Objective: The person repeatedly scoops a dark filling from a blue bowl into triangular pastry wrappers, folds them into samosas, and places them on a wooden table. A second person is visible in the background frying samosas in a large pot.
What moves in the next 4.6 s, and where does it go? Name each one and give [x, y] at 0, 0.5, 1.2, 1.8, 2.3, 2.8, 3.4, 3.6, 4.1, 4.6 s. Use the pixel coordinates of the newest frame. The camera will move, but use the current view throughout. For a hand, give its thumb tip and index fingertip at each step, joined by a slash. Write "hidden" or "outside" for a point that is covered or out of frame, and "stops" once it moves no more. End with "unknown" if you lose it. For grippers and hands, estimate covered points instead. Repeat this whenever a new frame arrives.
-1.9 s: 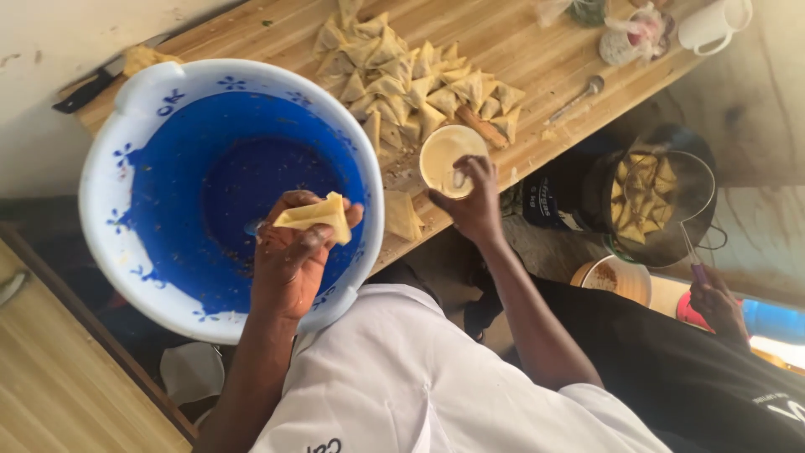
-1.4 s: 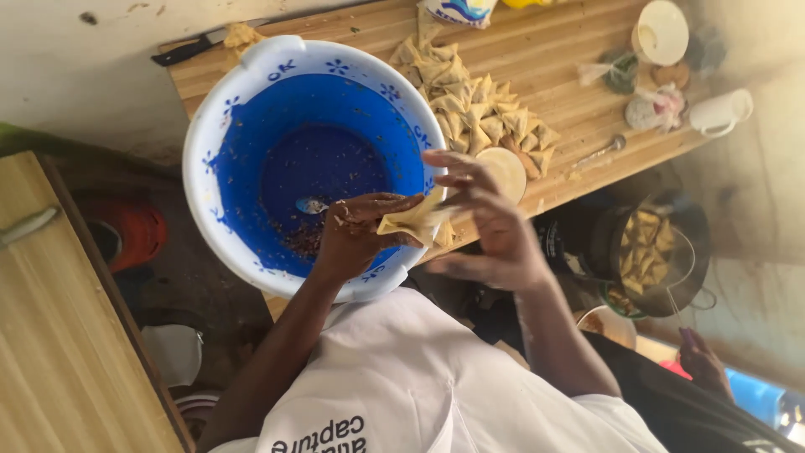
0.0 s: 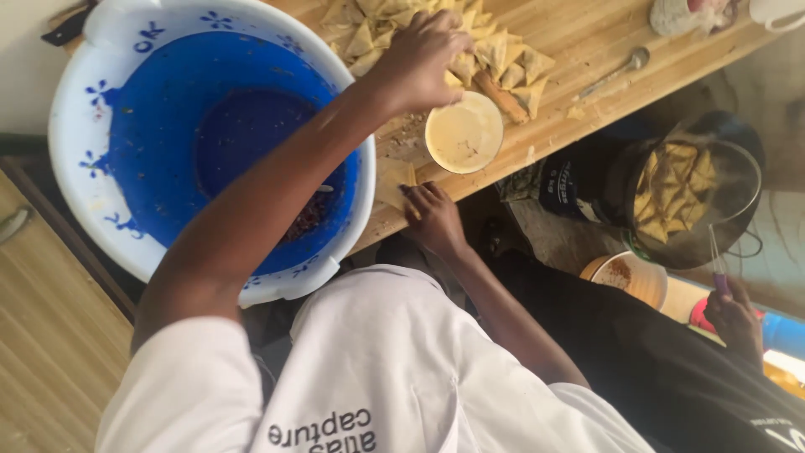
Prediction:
metal filling spoon: [324, 189] [324, 189] [324, 189] [324, 189] [324, 189] [282, 161] [287, 184] [263, 179] [261, 206] [300, 182]
samosa pastry wrapper: [394, 184] [394, 197] [280, 192] [233, 210] [176, 240] [112, 278] [180, 245] [205, 229] [201, 233] [186, 228]
left hand: [453, 92]/[466, 49] [278, 205]/[276, 169] [294, 229]/[297, 181] [255, 216]/[221, 196] [231, 284]/[208, 240] [172, 302]/[142, 266] [215, 268]/[156, 212] [230, 252]/[199, 212] [228, 245]/[204, 209] [226, 256]/[161, 199]
right hand: [407, 206]/[401, 186] [392, 210]/[388, 181] [333, 157]/[337, 135] [221, 199]/[205, 184] [164, 152]/[137, 142] [290, 162]/[290, 153] [290, 178]/[289, 174] [276, 197]/[253, 184] [247, 220]/[231, 223] [288, 202]/[275, 189]

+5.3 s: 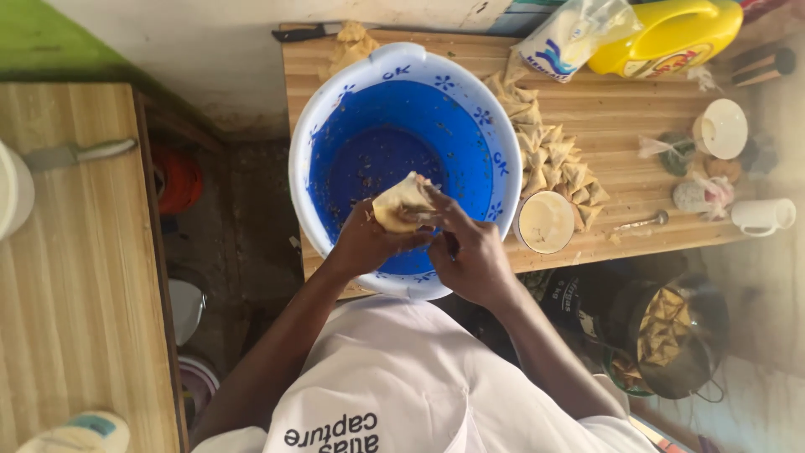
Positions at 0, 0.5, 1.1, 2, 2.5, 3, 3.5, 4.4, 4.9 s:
samosa pastry wrapper: [401, 205] [415, 223] [456, 219] [496, 219] [471, 203] [537, 230] [564, 180] hidden hidden
samosa pastry wrapper: hidden hidden hidden [489, 251] [489, 251] [489, 251] [489, 251] [504, 218] [456, 211]
left hand: [433, 237]/[424, 219] [431, 239]/[413, 234] [463, 218]/[463, 205] [497, 229]/[493, 208] [460, 206]/[466, 178] [533, 254]/[532, 239] [559, 192]/[558, 177] [502, 244]/[513, 210] [441, 200]/[446, 204]
right hand: [442, 233]/[423, 186] [433, 234]/[440, 216] [510, 225]/[520, 216] [561, 237]/[593, 212] [467, 241]/[476, 234] [532, 256]/[565, 238] [519, 263]/[509, 257] [520, 218]/[543, 201] [470, 210]/[479, 189]

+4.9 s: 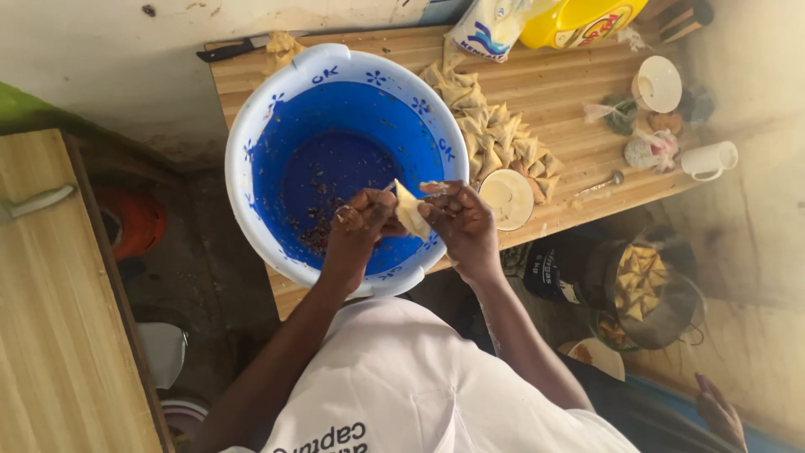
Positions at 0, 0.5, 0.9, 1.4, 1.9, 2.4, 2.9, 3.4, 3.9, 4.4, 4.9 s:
metal filling spoon: [383, 196] [383, 196] [371, 185] [357, 173] [390, 214] [391, 213] [380, 231] [363, 229] [347, 226] [332, 224] [332, 224]
samosa pastry wrapper: [410, 210] [383, 223] [329, 237] [283, 216] [295, 211] [357, 219] [342, 225] [335, 228] [347, 223] [372, 252] [422, 233]
left hand: [392, 203]/[398, 206] [380, 232]/[377, 179] [364, 270]/[328, 208] [318, 239]/[290, 209] [314, 236]/[278, 181] [357, 231]/[360, 203] [356, 233]/[348, 212] [374, 251]/[357, 228] [379, 253]/[360, 238] [394, 253]/[393, 227] [440, 241]/[438, 218]
right hand: [420, 207]/[425, 185] [403, 199]/[389, 194] [381, 196]/[383, 199] [384, 174]/[371, 165] [419, 212]/[407, 207] [419, 225]/[407, 218] [410, 234]/[402, 228] [340, 211]/[333, 175] [387, 245]/[353, 198] [397, 266]/[392, 239] [474, 231]/[487, 224]

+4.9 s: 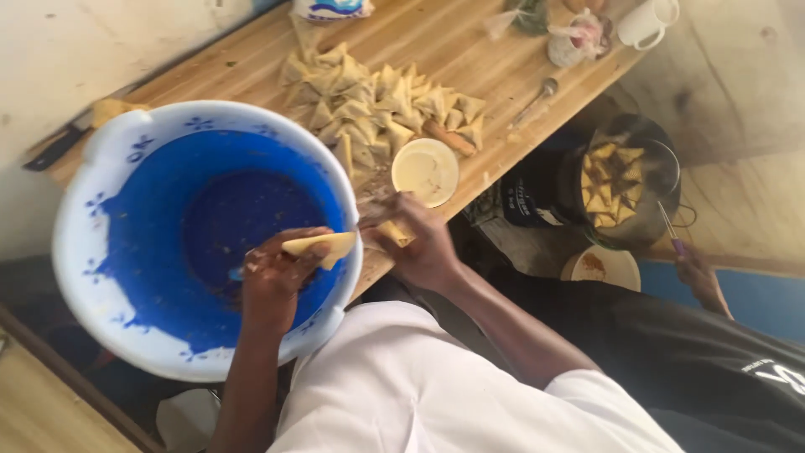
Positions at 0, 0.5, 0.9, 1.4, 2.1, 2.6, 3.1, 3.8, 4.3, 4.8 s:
samosa pastry wrapper: [322, 247] [325, 230] [328, 254] [277, 240] [381, 74] hidden hidden hidden hidden hidden
samosa pastry wrapper: hidden [381, 222] [381, 222] [381, 222] [381, 222] [381, 222] [299, 222] [260, 239] [240, 258] [218, 298]
left hand: [330, 257]/[321, 232] [327, 249]/[311, 223] [334, 276]/[318, 240] [273, 233]/[280, 216] [395, 110]/[376, 117] [398, 157]/[387, 125] [329, 249]/[315, 205] [262, 250]/[254, 232] [267, 259]/[198, 226] [255, 305]/[199, 277]
right hand: [360, 231]/[372, 217] [416, 205]/[416, 178] [396, 207]/[411, 164] [281, 281]/[299, 269] [426, 192]/[441, 172] [395, 230]/[387, 208] [354, 188]/[350, 152] [278, 237]/[267, 212] [248, 253]/[232, 241] [270, 224]/[281, 218]

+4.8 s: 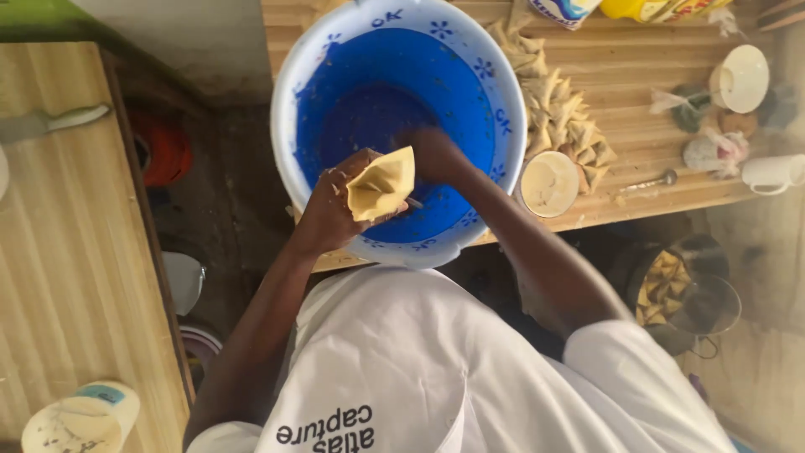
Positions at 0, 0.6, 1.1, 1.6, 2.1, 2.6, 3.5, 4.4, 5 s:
metal filling spoon: [414, 203] [421, 194] [425, 190] [447, 170] [364, 134] stops
samosa pastry wrapper: [381, 185] [330, 189] [331, 185] [385, 190] [419, 211] [410, 175] [425, 196] [437, 182] [449, 180]
left hand: [391, 211]/[377, 159] [349, 219]/[324, 161] [341, 210]/[343, 161] [397, 211]/[403, 168] [421, 231]/[431, 198] [436, 216]/[422, 212] [441, 222]/[442, 215] [442, 189]/[436, 166] [457, 188]/[450, 167]
right hand: [406, 159]/[414, 161] [409, 149]/[395, 143] [445, 188]/[442, 183] [464, 200]/[456, 175] [422, 169]/[423, 145] [453, 211]/[434, 153] [440, 203]/[446, 169] [526, 219]/[537, 193] [520, 214]/[551, 207]

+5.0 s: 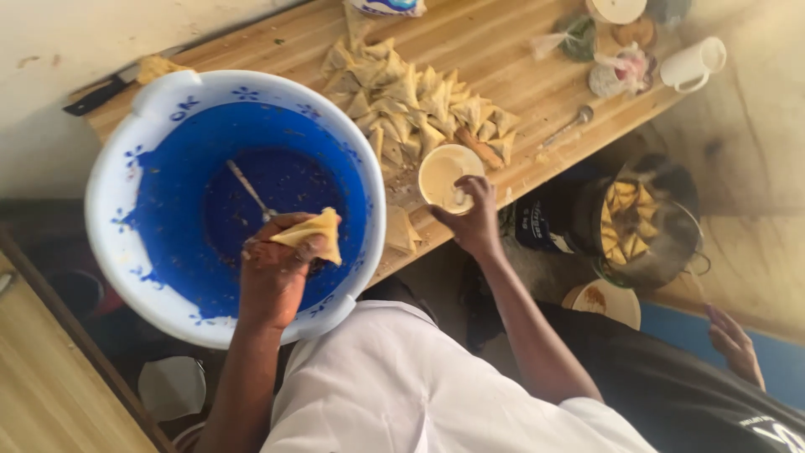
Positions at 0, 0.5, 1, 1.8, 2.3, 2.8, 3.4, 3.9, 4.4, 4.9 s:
samosa pastry wrapper: [312, 234] [336, 265] [255, 261] [485, 139] [494, 107] hidden hidden hidden hidden hidden
samosa pastry wrapper: [401, 230] [401, 230] [401, 230] [401, 230] [401, 230] hidden hidden hidden hidden [340, 217]
left hand: [322, 240]/[311, 219] [346, 291]/[329, 242] [261, 254]/[264, 230] [476, 155]/[466, 147] [489, 122]/[494, 99] [314, 258]/[301, 226] [313, 288]/[310, 269] [352, 306]/[355, 290] [333, 297]/[334, 287] [336, 288]/[329, 228]
right hand: [430, 211]/[455, 193] [328, 325]/[314, 260] [257, 303]/[271, 299] [493, 226]/[513, 193] [425, 243]/[418, 214] [415, 237]/[407, 221] [408, 251]/[405, 234] [414, 248]/[405, 229] [412, 234]/[405, 223] [353, 243]/[361, 237]

